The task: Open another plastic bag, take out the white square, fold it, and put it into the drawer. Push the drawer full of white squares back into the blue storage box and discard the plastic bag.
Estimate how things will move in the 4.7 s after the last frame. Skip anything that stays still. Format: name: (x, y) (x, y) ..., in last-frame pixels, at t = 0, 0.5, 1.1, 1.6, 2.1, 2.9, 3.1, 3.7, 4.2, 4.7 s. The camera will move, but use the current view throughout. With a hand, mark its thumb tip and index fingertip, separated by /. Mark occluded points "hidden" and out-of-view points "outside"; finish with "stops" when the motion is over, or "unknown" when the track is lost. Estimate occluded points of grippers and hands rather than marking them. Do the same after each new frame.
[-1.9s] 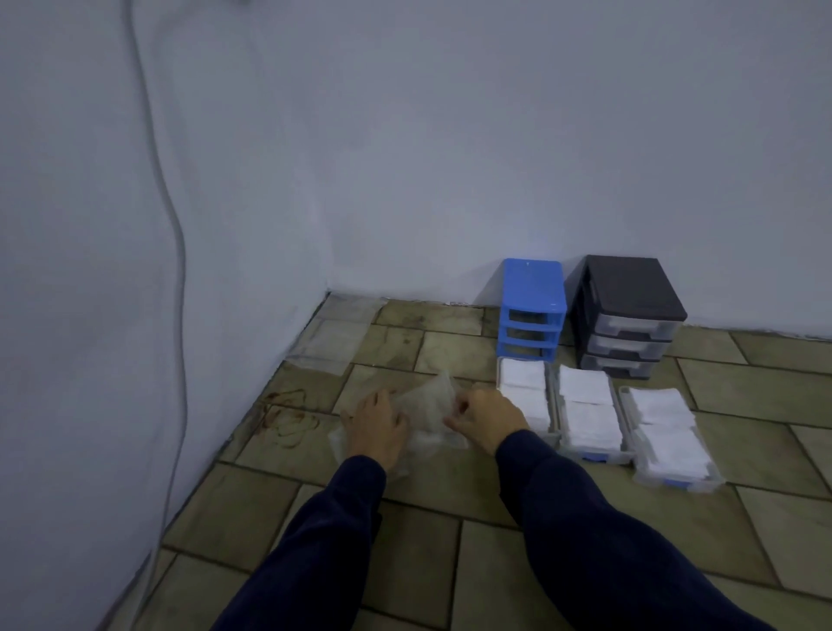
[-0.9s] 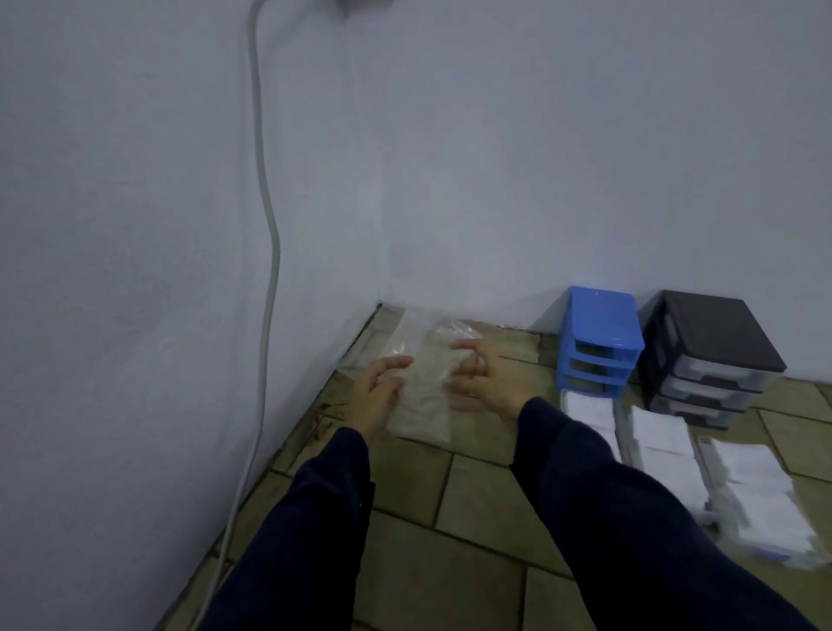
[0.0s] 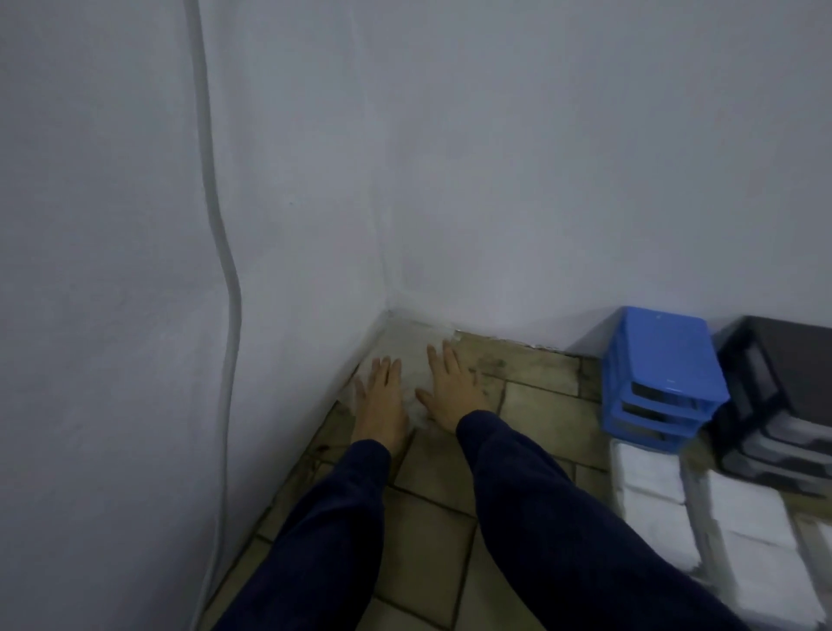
clear drawer of white squares: (653, 503) (653, 503) (663, 518) (667, 502) (701, 473) (689, 455) (685, 450) (687, 436) (692, 427) (680, 414)
left hand: (395, 403)/(388, 349) (554, 456)/(559, 439) (629, 494)/(619, 490) (610, 480)/(612, 494) (646, 449)/(637, 453) (640, 440)/(630, 447) (636, 434)/(625, 437) (647, 416)/(635, 418) (683, 441)/(671, 385) (662, 429)/(681, 383)
right hand: (418, 383)/(433, 340) (592, 451)/(591, 422) (694, 544)/(682, 499) (657, 530)/(672, 465) (694, 526)/(700, 452) (682, 509)/(694, 408) (680, 502)/(686, 406) (683, 482)/(689, 395) (683, 463)/(700, 405) (695, 465)/(696, 431)

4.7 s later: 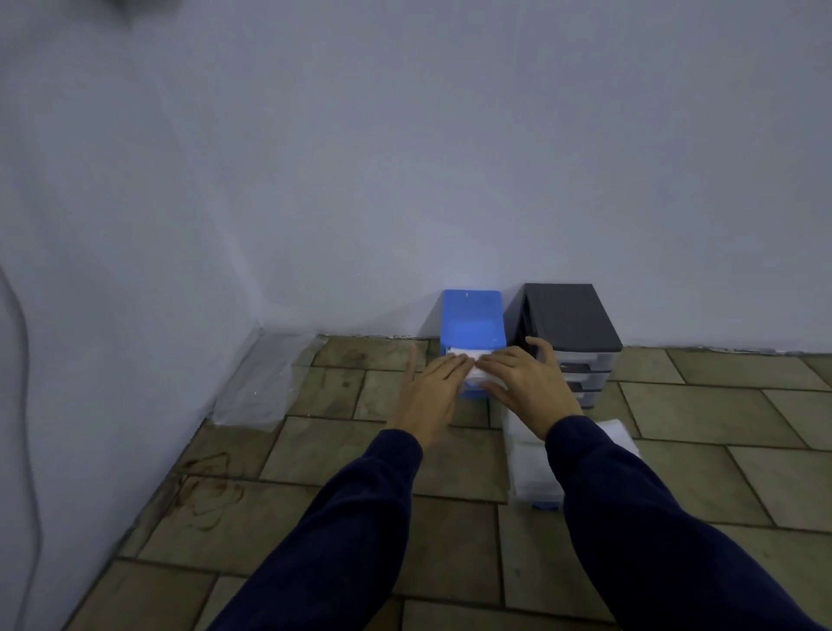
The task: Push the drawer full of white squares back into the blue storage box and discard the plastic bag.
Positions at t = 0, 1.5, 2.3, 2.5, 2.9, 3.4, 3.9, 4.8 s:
clear drawer of white squares: (530, 458) (530, 458) (520, 461) (511, 463) (509, 465) (509, 469) (511, 471) (482, 418)
left hand: (458, 377)/(468, 339) (469, 377)/(474, 369) (478, 437)/(483, 441) (475, 438)/(473, 434) (467, 436)/(469, 438) (480, 435)/(477, 447) (486, 453)/(472, 425) (460, 416)/(461, 385)
right hand: (492, 401)/(487, 374) (529, 369)/(518, 368) (515, 437)/(516, 409) (504, 422)/(498, 411) (512, 439)/(511, 434) (513, 494)/(513, 486) (524, 457)/(524, 438) (492, 418)/(492, 379)

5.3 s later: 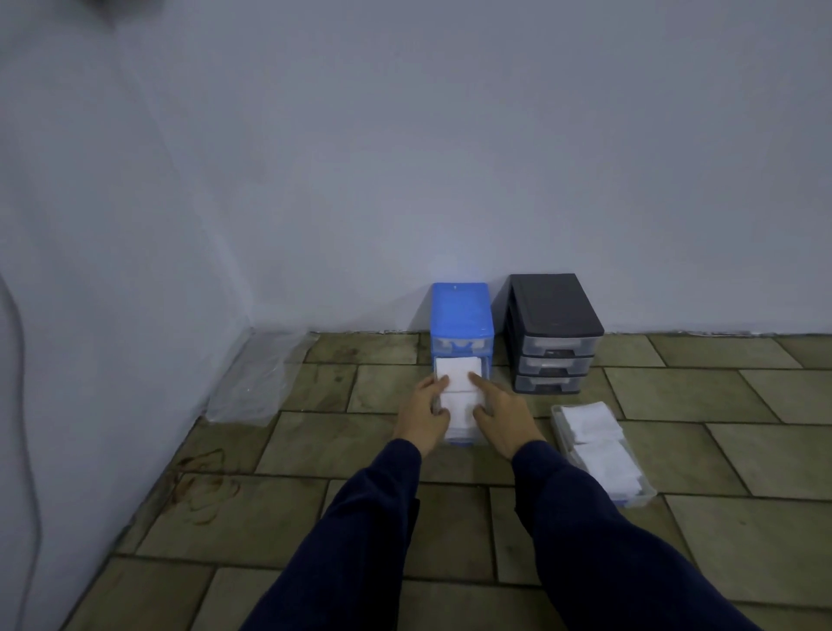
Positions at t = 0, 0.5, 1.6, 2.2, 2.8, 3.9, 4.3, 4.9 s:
clear drawer of white squares: (460, 397) (463, 389) (461, 388) (463, 387) (462, 377) (458, 368) (461, 362) (460, 362)
left hand: (444, 407)/(443, 374) (447, 391)/(443, 369) (453, 384)/(451, 359) (446, 380)/(441, 358) (461, 391)/(462, 362) (436, 415)/(446, 384) (436, 370)/(434, 330) (439, 373)/(440, 323)
right hand: (476, 402)/(473, 366) (477, 386)/(476, 361) (463, 384)/(469, 350) (467, 427)/(478, 362) (474, 416)/(479, 377) (492, 392)/(485, 383) (471, 365)/(487, 341) (482, 360)/(494, 321)

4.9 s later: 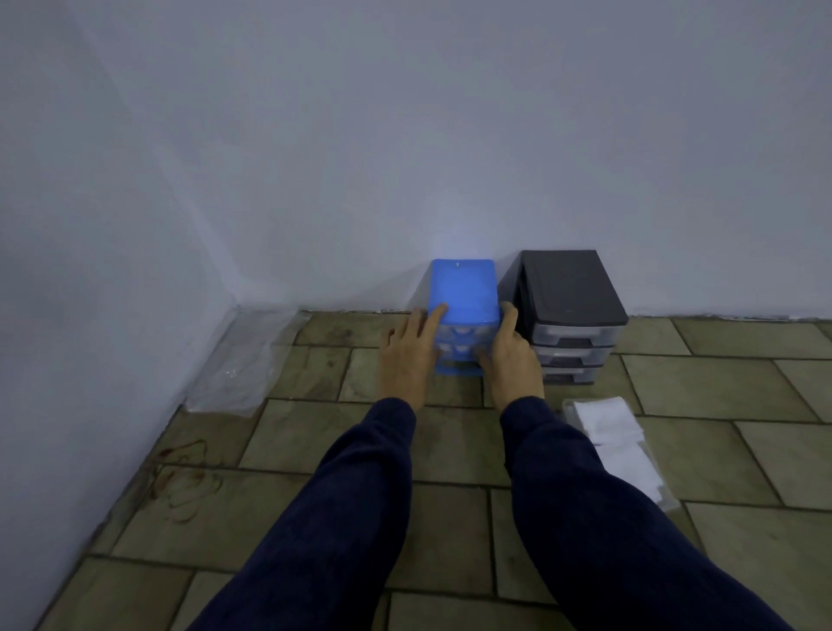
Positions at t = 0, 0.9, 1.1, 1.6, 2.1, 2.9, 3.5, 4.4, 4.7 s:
clear drawer of white squares: (620, 449) (615, 456) (616, 455) (553, 440) (470, 408) (465, 392) (463, 387) (461, 388) (465, 381)
left hand: (440, 361)/(441, 307) (601, 450)/(586, 400) (604, 447)/(577, 396) (543, 440)/(536, 399) (454, 407)/(453, 377) (449, 386)/(450, 359) (451, 384)/(449, 355) (450, 410)/(453, 370) (449, 395)/(456, 356)
right hand: (488, 349)/(502, 305) (639, 454)/(629, 409) (635, 457)/(638, 404) (572, 448)/(565, 402) (494, 412)/(488, 376) (479, 398)/(473, 365) (468, 392)/(474, 354) (467, 437)/(471, 405) (486, 443)/(482, 398)

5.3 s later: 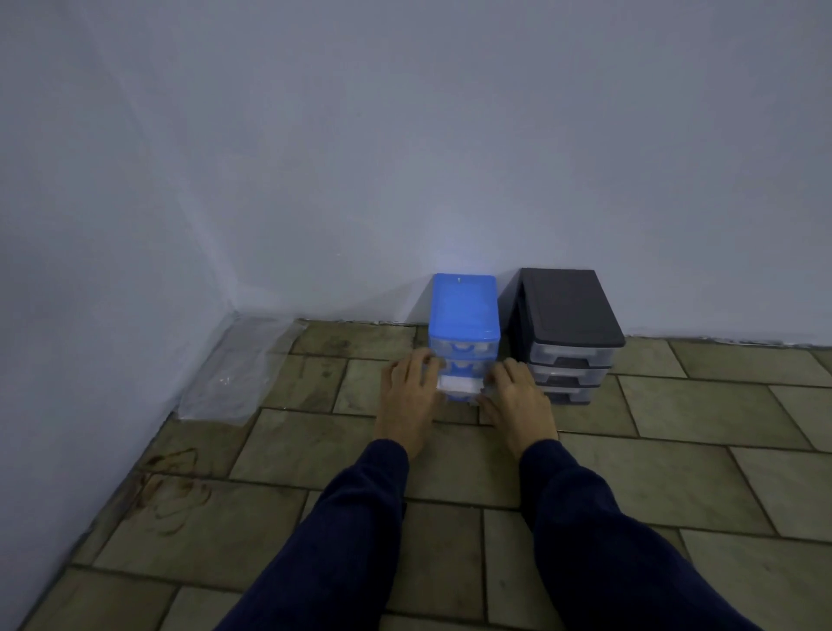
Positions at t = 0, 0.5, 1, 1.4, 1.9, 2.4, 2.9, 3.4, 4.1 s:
clear plastic bag: (237, 370) (237, 370) (237, 370) (237, 370) (237, 370) (246, 373) (298, 380) (591, 417) outside
left hand: (443, 418)/(439, 366) (444, 401)/(442, 326) (438, 395)/(442, 325) (422, 381)/(428, 315) (267, 387)/(272, 364) (219, 393)/(210, 393) (282, 382)/(278, 380) (548, 415)/(554, 432) (816, 522)/outside
right hand: (480, 413)/(488, 390) (475, 385)/(491, 364) (474, 376)/(499, 354) (480, 394)/(493, 386) (355, 412)/(365, 405) (260, 374)/(290, 371) (317, 387)/(331, 375) (639, 451)/(608, 391) outside

